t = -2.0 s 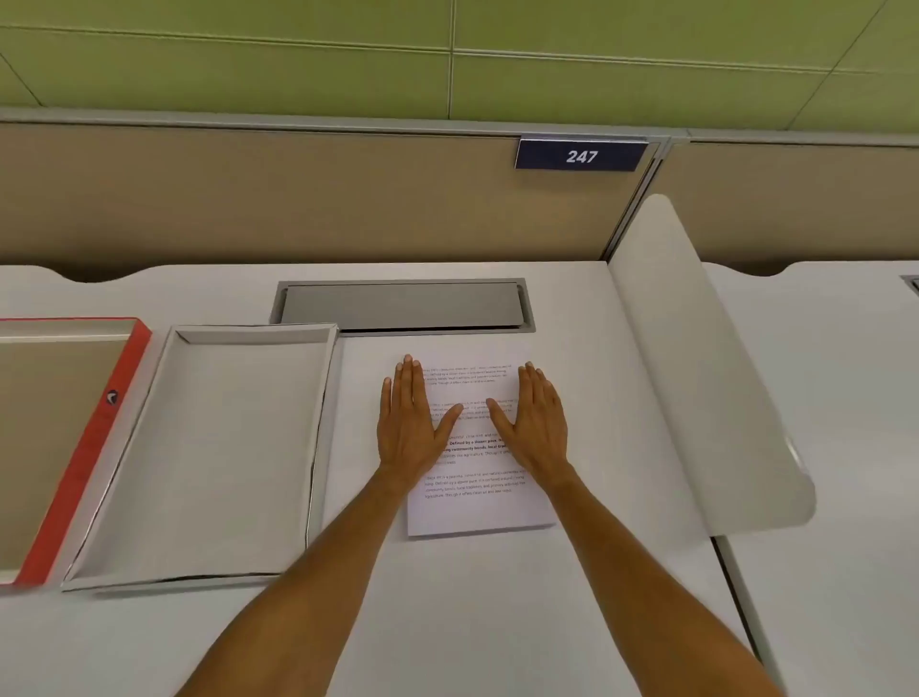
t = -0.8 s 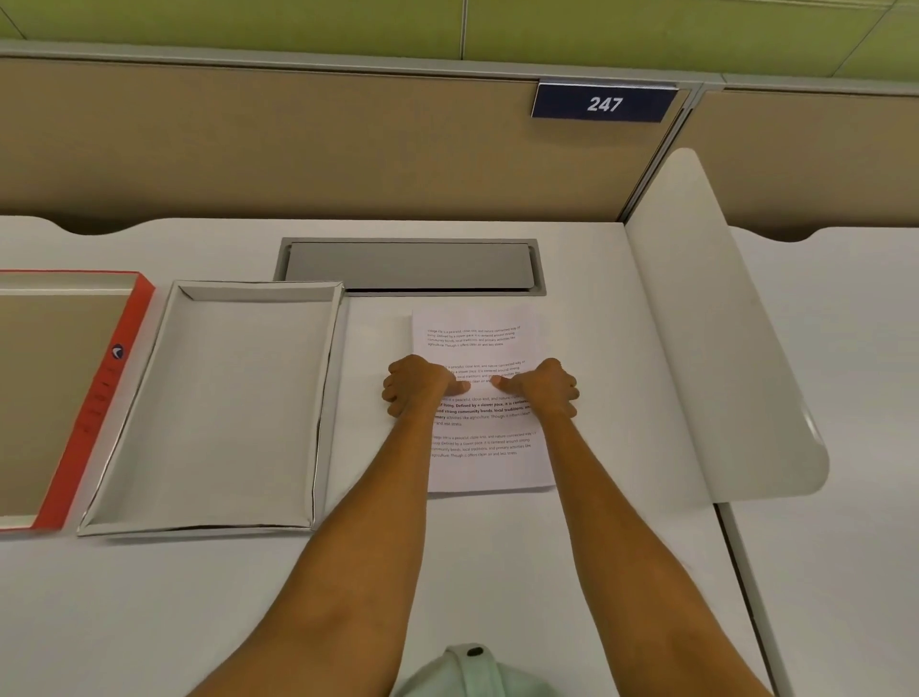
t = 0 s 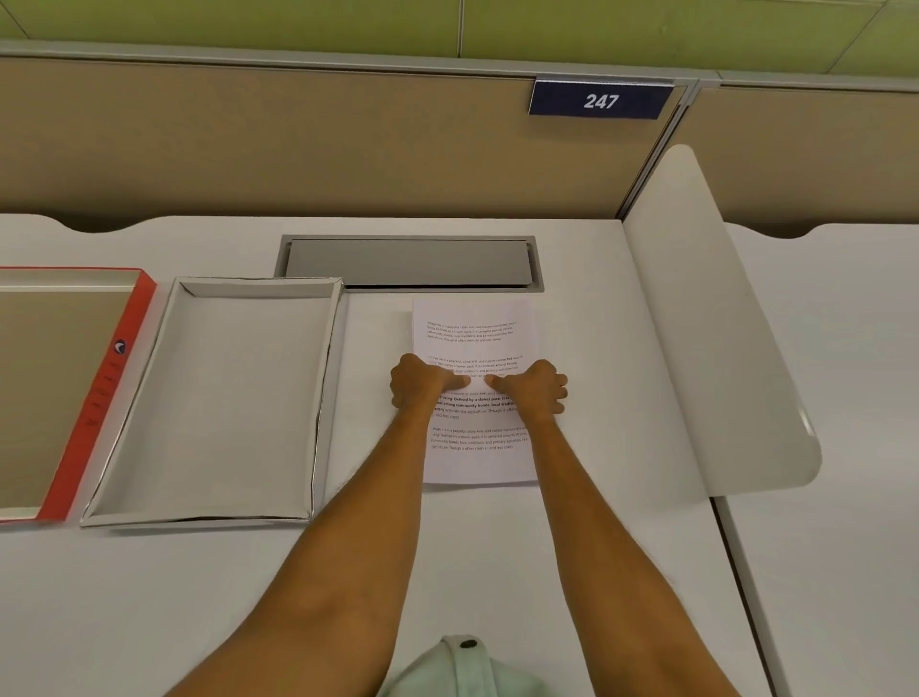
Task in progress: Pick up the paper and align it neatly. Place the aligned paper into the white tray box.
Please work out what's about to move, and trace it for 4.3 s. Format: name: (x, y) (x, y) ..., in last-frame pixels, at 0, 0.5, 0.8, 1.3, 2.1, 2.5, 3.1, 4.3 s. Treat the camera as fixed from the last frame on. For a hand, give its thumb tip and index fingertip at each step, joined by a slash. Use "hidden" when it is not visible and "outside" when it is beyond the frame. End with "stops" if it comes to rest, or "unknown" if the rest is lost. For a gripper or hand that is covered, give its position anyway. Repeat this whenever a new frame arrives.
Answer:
stack of printed paper: (475, 388) (479, 382) (500, 332) (508, 338) (503, 346) (503, 341) (493, 351) (345, 369)
left hand: (469, 375)/(431, 374) (460, 370)/(437, 366) (470, 324)/(441, 311) (471, 355)/(442, 330) (466, 365)/(425, 319) (472, 363)/(447, 332) (471, 337)/(437, 321) (324, 352)/(305, 342)
right hand: (488, 375)/(532, 376) (503, 375)/(538, 363) (534, 331)/(564, 322) (531, 357)/(566, 337) (517, 368)/(564, 335) (512, 359)/(561, 330) (512, 339)/(558, 338) (374, 349)/(416, 347)

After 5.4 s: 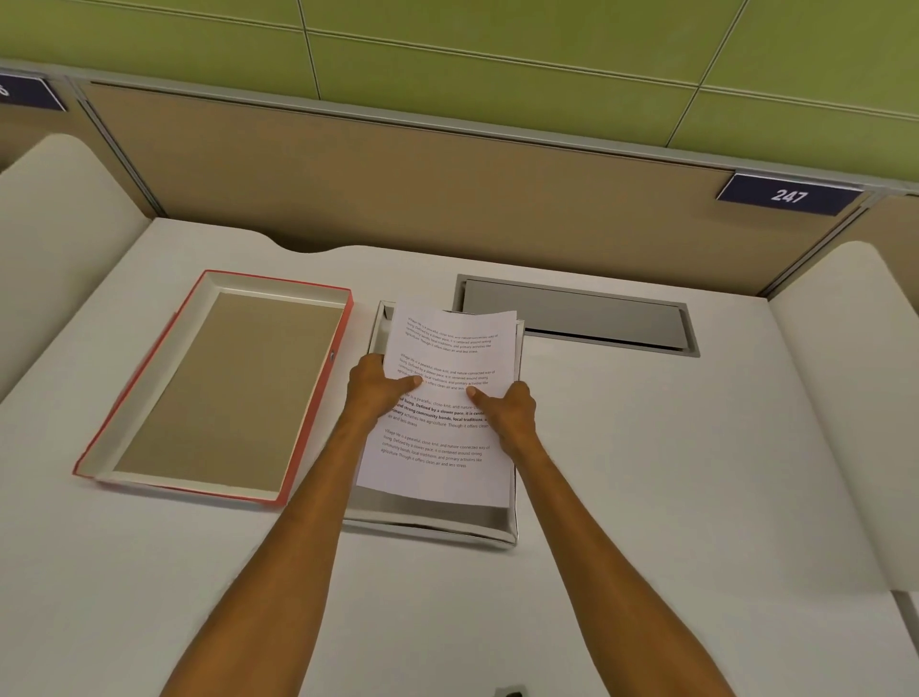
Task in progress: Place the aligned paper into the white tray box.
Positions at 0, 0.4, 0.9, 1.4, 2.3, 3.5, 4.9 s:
left hand: (420, 380)/(402, 369) (409, 380)/(398, 369) (407, 385)/(400, 374) (406, 389)/(398, 380) (410, 398)/(384, 395) (435, 448)/(433, 455) (429, 470)/(428, 457)
right hand: (470, 390)/(497, 389) (467, 399)/(485, 396) (471, 401)/(485, 401) (477, 403)/(490, 403) (477, 420)/(496, 406) (474, 353)/(467, 325) (463, 338)/(447, 330)

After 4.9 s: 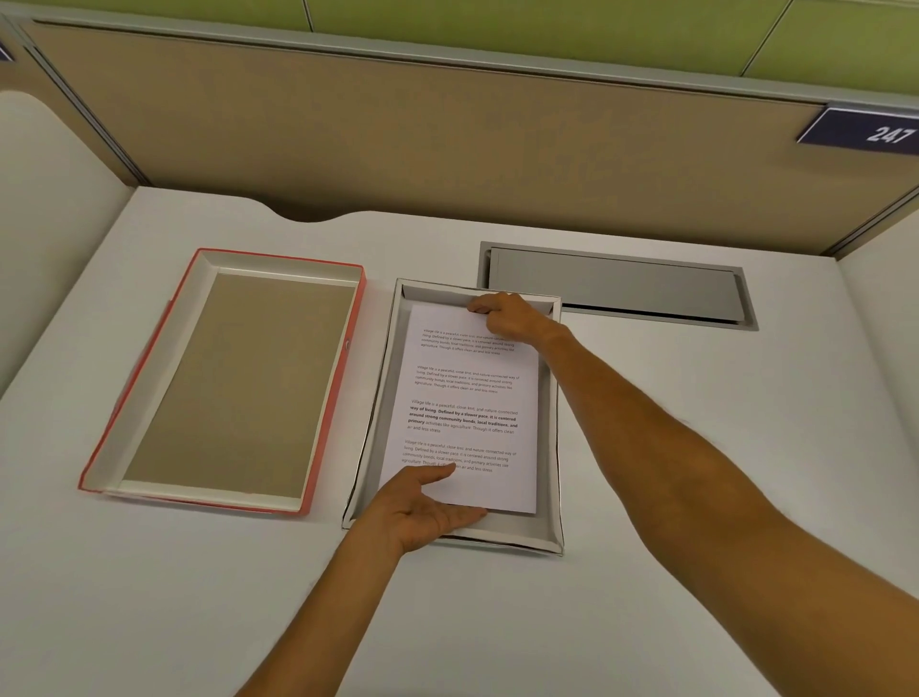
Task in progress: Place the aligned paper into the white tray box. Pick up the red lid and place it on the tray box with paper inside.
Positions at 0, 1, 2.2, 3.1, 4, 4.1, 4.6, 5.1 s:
red box lid: (235, 377) (235, 377) (215, 364) (251, 338) (439, 397) (454, 403) (464, 407) (467, 414)
left hand: (464, 479)/(461, 459) (274, 386)/(274, 386) (92, 371)/(55, 368) (116, 283)/(147, 301) (341, 361)/(345, 343) (363, 372)/(361, 348) (387, 377)/(374, 352) (429, 385)/(400, 332)
right hand: (493, 320)/(474, 311) (419, 312)/(438, 302) (314, 353)/(344, 381) (217, 275)/(244, 270) (560, 363)/(541, 378) (569, 379)/(550, 395) (573, 392)/(551, 411) (526, 388)/(569, 347)

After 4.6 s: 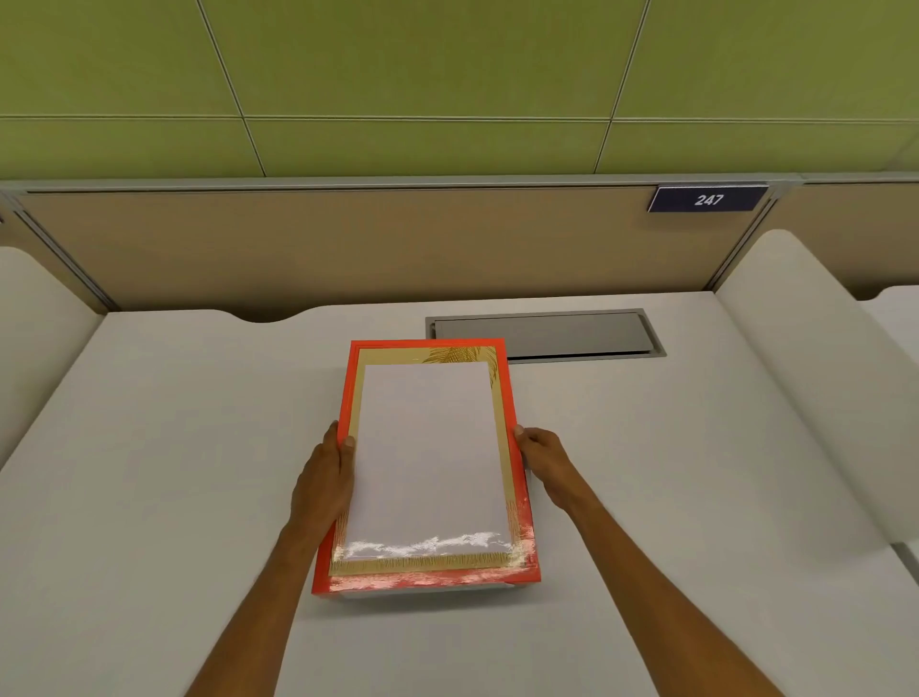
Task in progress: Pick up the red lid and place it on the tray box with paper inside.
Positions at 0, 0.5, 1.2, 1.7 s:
left hand: (352, 439)/(339, 421) (391, 439)/(360, 398) (402, 449)/(375, 414) (403, 451)/(374, 414)
right hand: (517, 426)/(503, 448) (474, 427)/(505, 388) (460, 447)/(484, 408) (459, 449)/(484, 408)

